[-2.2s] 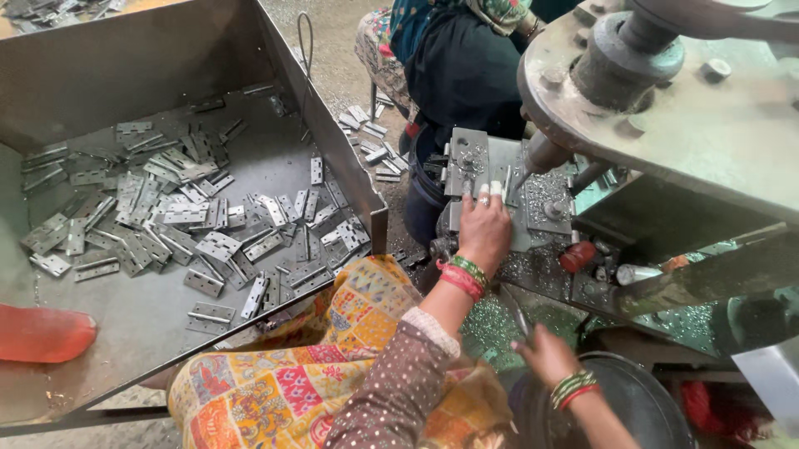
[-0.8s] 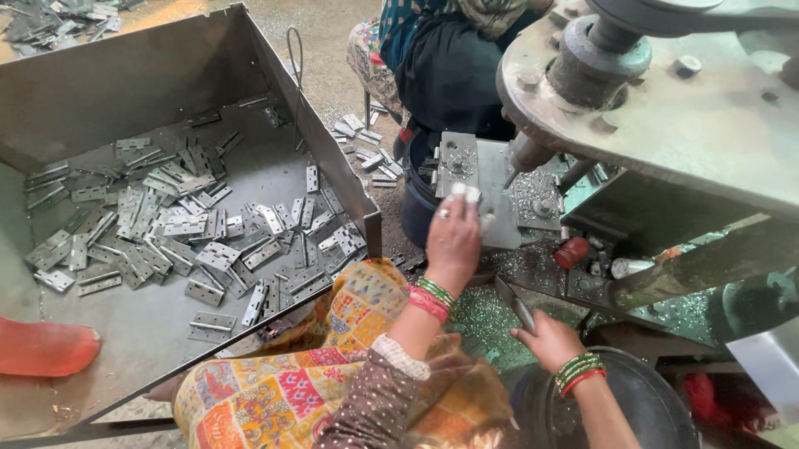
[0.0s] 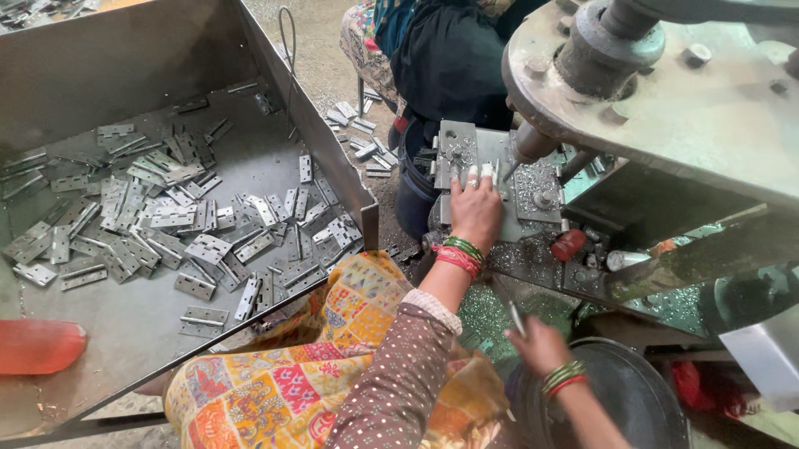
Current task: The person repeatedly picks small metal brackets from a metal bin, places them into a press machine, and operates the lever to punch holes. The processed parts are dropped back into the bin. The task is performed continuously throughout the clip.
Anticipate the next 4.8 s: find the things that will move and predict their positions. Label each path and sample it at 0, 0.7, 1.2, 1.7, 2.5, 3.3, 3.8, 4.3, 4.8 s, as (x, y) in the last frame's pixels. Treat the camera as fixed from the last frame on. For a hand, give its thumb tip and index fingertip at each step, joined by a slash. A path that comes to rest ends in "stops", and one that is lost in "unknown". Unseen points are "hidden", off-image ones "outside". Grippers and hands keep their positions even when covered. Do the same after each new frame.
steel press lever handle: (514, 314) (503, 318) (523, 302) (521, 289) (522, 300) (522, 296) (512, 302) (519, 300) (510, 316)
small steel hinge: hidden hidden hidden hidden (308, 218) (299, 233) (405, 190) (486, 218) (495, 197)
left hand: (491, 200)/(490, 185) (492, 209)/(490, 200) (467, 196)/(465, 173) (295, 227)/(285, 214) (313, 231)/(310, 220) (307, 243)/(289, 229) (403, 205)/(387, 179) (496, 241)/(482, 216) (491, 219)/(489, 199)
right hand: (505, 332)/(522, 328) (496, 339)/(513, 337) (515, 324)/(539, 321) (520, 319)/(539, 313) (515, 327)/(533, 328) (516, 323)/(537, 324) (508, 327)/(530, 324) (513, 324)/(536, 329) (505, 336)/(526, 333)

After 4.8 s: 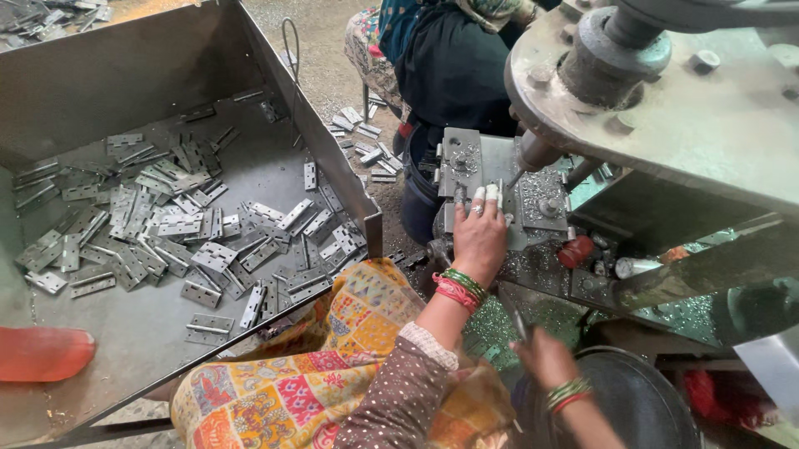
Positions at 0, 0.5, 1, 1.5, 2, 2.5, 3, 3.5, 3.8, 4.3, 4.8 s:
steel press lever handle: (517, 319) (516, 322) (517, 321) (515, 320) (522, 305) (525, 302) (522, 307) (515, 312) (510, 326) (508, 325) (523, 319)
small steel hinge: (501, 200) (497, 193) (495, 181) (495, 172) (506, 215) (494, 198) (503, 208) (498, 190) (495, 177) (496, 168) (486, 148)
left hand: (497, 222)/(495, 202) (497, 225)/(496, 206) (499, 201)/(496, 188) (495, 202)/(494, 189) (506, 250)/(506, 227) (511, 227)/(512, 210) (508, 232)/(499, 217) (499, 215)/(496, 198) (498, 204)/(493, 194) (497, 202)/(495, 192) (481, 193)/(478, 172)

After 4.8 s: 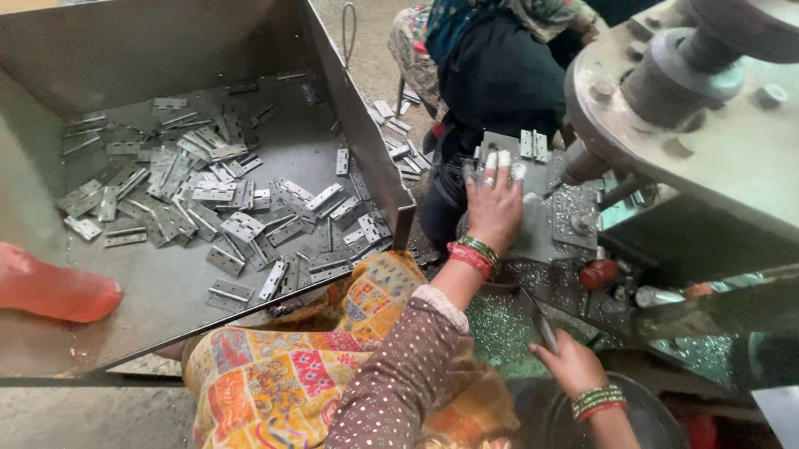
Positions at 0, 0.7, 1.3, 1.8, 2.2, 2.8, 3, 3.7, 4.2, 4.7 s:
steel press lever handle: (542, 324) (552, 304) (555, 301) (549, 307) (547, 311) (545, 314) (547, 313) (539, 319) (531, 328) (528, 326)
small steel hinge: hidden hidden hidden (333, 201) (334, 206) (540, 220) (548, 215) (543, 205) (541, 199) (541, 183)
left hand: (520, 190)/(520, 169) (325, 200)/(325, 183) (346, 220)/(345, 206) (335, 211)/(338, 193) (347, 202)/(335, 187) (521, 254)/(522, 227) (534, 248)/(536, 230) (533, 226)/(535, 212) (531, 221)/(533, 208) (527, 219)/(528, 210)
right hand: (535, 345)/(556, 348) (545, 335)/(560, 326) (548, 331)/(562, 327) (542, 334)/(559, 337) (540, 336)/(558, 339) (536, 339)/(559, 339) (538, 336)/(561, 337) (533, 339)/(553, 339) (523, 344)/(540, 340) (519, 349)/(535, 349)

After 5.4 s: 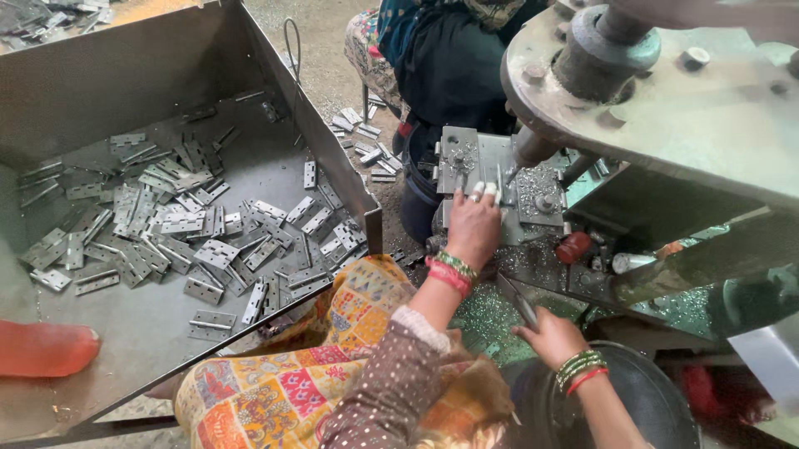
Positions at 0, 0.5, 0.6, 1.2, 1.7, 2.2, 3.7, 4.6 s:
steel press lever handle: (521, 304) (521, 302) (521, 301) (520, 306) (520, 303) (517, 309) (536, 299) (532, 295)
small steel hinge: (499, 185) (501, 203) (490, 191) (500, 204) (496, 198) (493, 191) (492, 165) (492, 165)
left hand: (494, 219)/(493, 213) (512, 220)/(513, 207) (505, 215)/(506, 201) (501, 231)/(495, 210) (493, 219)/(492, 204) (491, 210)/(491, 195) (274, 235)/(258, 223) (260, 254)/(246, 238)
right hand: (516, 330)/(538, 329) (515, 328)/(536, 321) (514, 328)/(537, 322) (513, 331)/(536, 329) (515, 328)/(538, 325) (515, 329)/(534, 325) (532, 328)/(548, 319) (529, 325)/(544, 322)

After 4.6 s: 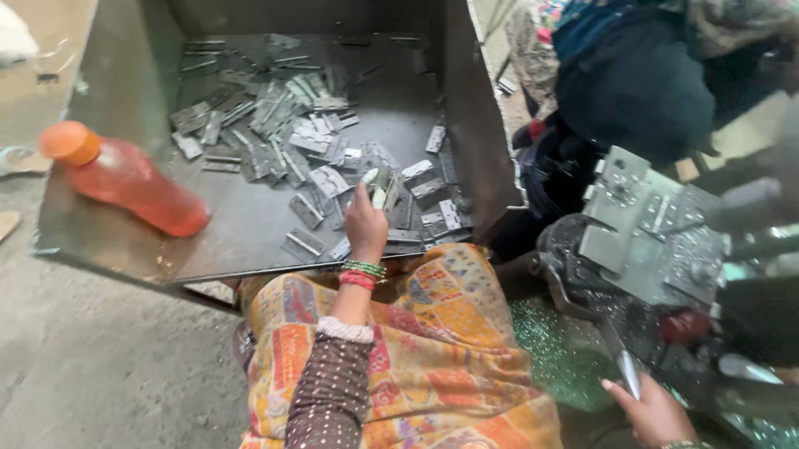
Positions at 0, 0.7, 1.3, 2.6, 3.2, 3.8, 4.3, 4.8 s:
steel press lever handle: (621, 355) (613, 364) (600, 365) (583, 376) (603, 360) (609, 356) (610, 362) (604, 361)
small steel hinge: (385, 190) (620, 246) (640, 245) (647, 236) (652, 226) (654, 248) (627, 270) (645, 239)
left hand: (373, 201)/(367, 180) (617, 273)/(606, 233) (633, 269)/(632, 252) (630, 271)/(632, 251) (639, 263)/(634, 252) (670, 285)/(673, 276) (625, 303)/(625, 264) (653, 260)/(646, 228)
right hand: (606, 384)/(620, 388) (598, 385)/(619, 397) (585, 388)/(606, 393) (572, 394)/(589, 396) (591, 384)/(614, 393) stops

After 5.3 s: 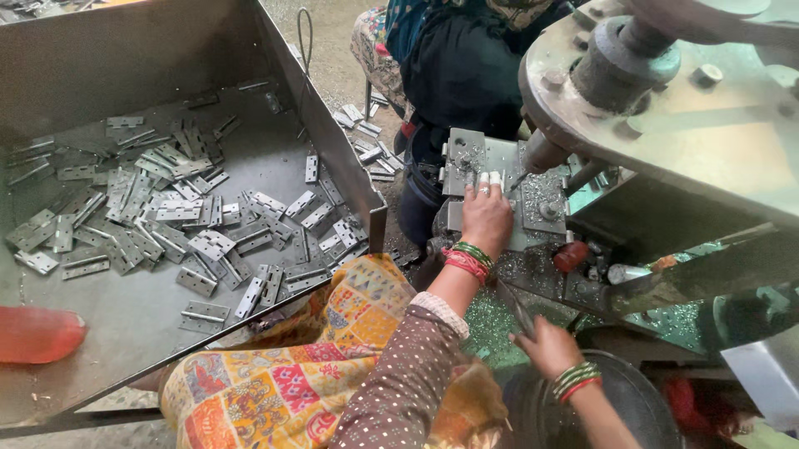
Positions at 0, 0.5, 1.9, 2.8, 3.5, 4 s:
steel press lever handle: (518, 312) (515, 312) (527, 298) (524, 287) (522, 302) (523, 304)
small steel hinge: (251, 296) (251, 296) (251, 296) (243, 278) (499, 220) (488, 205)
left hand: (504, 208)/(498, 197) (499, 216)/(494, 199) (423, 228)/(410, 209) (253, 278)/(249, 269) (507, 238)/(512, 215) (499, 221)/(490, 202)
right hand: (513, 339)/(536, 336) (510, 337)/(528, 336) (520, 324)/(544, 325) (520, 317)/(541, 317) (516, 323)/(540, 327) (512, 324)/(540, 327)

